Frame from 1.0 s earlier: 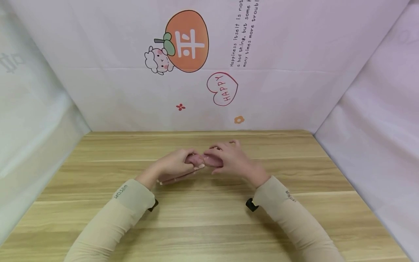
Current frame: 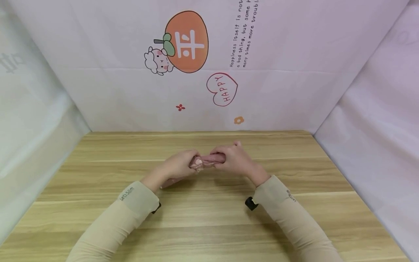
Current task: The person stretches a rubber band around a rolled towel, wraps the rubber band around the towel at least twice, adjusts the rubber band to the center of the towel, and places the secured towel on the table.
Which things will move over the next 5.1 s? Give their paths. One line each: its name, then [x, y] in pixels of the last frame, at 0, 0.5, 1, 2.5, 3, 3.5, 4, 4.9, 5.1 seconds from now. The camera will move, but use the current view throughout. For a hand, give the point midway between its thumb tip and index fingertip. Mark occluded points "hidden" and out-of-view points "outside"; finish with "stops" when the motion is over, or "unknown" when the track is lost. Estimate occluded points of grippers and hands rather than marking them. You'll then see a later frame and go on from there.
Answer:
thin rubber band: [202, 162] [200, 156] [201, 154] [209, 155] [209, 155] [206, 159] [208, 157] [204, 160] [207, 160]
left hand: [203, 166] [201, 159] [203, 156] [210, 160] [213, 157] [211, 161] [212, 158] [208, 160] [207, 162]
right hand: [216, 160] [222, 147] [219, 145] [220, 147] [220, 146] [217, 149] [220, 147] stops

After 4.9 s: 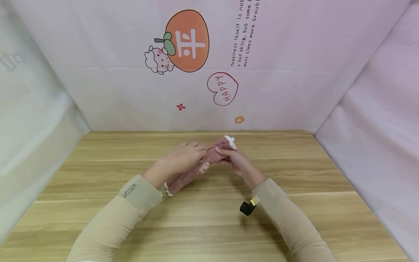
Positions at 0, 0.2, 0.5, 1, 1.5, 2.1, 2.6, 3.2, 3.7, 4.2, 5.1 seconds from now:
left hand: [209, 159] [207, 162] [207, 163] [213, 159] [209, 159] [207, 165] [207, 164] [204, 166] [203, 166] [208, 157] [211, 163]
right hand: [220, 148] [222, 148] [220, 150] [223, 148] [222, 149] [215, 156] [218, 154] stops

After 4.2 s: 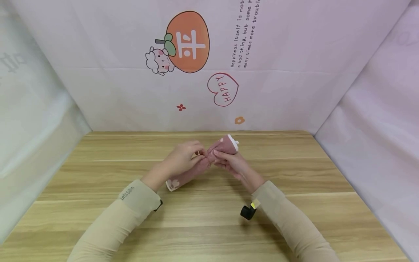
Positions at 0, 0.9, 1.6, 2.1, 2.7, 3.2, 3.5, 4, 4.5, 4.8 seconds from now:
left hand: [209, 157] [212, 163] [205, 166] [205, 167] [210, 164] [207, 159] [208, 160] [211, 153] [211, 159] [208, 163]

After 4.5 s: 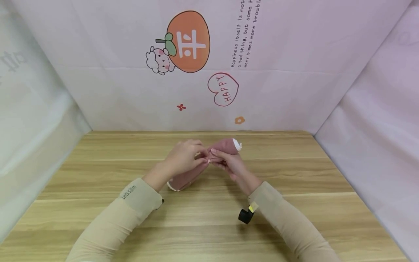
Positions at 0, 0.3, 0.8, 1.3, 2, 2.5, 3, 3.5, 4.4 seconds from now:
left hand: [212, 159] [208, 163] [205, 165] [211, 159] [209, 164] [206, 164] [211, 160] [204, 159] [207, 169]

